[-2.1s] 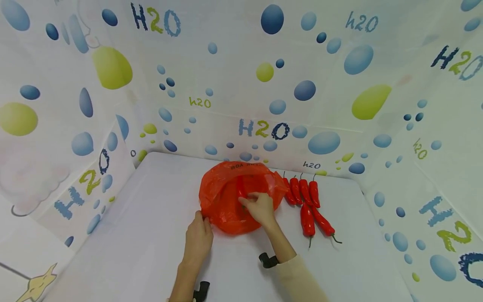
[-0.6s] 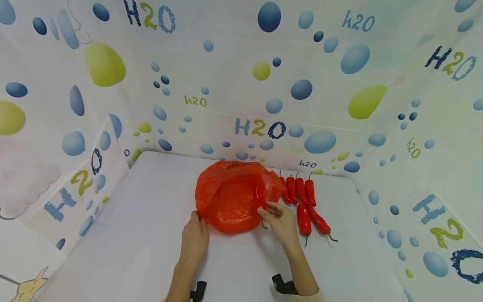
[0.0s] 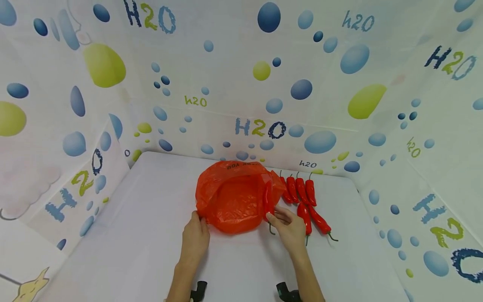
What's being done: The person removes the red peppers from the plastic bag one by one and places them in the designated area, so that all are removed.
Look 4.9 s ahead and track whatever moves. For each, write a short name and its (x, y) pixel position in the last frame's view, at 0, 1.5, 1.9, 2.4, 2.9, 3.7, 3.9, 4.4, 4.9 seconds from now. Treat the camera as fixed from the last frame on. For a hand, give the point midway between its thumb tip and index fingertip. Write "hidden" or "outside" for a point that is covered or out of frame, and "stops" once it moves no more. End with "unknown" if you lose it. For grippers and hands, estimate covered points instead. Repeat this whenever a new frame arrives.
red pepper: (267, 200) (292, 214) (293, 216) (297, 218) stops
right hand: (265, 209) (287, 219) (288, 223) (292, 225) (294, 225) (296, 214) (291, 209) (263, 194) (235, 193)

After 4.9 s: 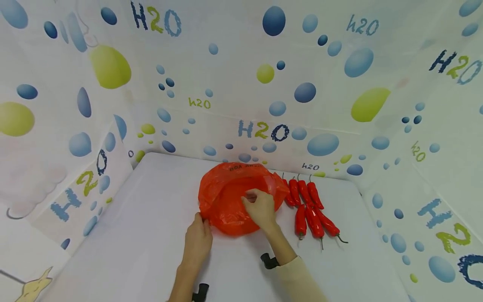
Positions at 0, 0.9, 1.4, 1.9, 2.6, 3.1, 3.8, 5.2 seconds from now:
red pepper: hidden hidden hidden hidden (226, 195) (229, 190) (236, 190) (254, 196)
right hand: (238, 195) (220, 195) (216, 196) (216, 197) (221, 196) (225, 193) (232, 193) (251, 204)

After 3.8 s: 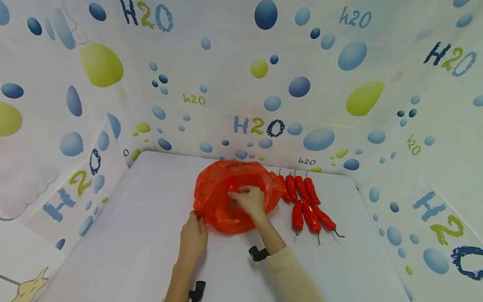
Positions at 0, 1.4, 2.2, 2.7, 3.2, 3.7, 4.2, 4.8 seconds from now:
red pepper: (232, 187) (249, 192) (270, 195) (281, 198) (288, 205) (292, 210) (293, 214) (292, 215)
right hand: (228, 190) (247, 201) (267, 203) (277, 205) (284, 212) (288, 217) (289, 223) (287, 225)

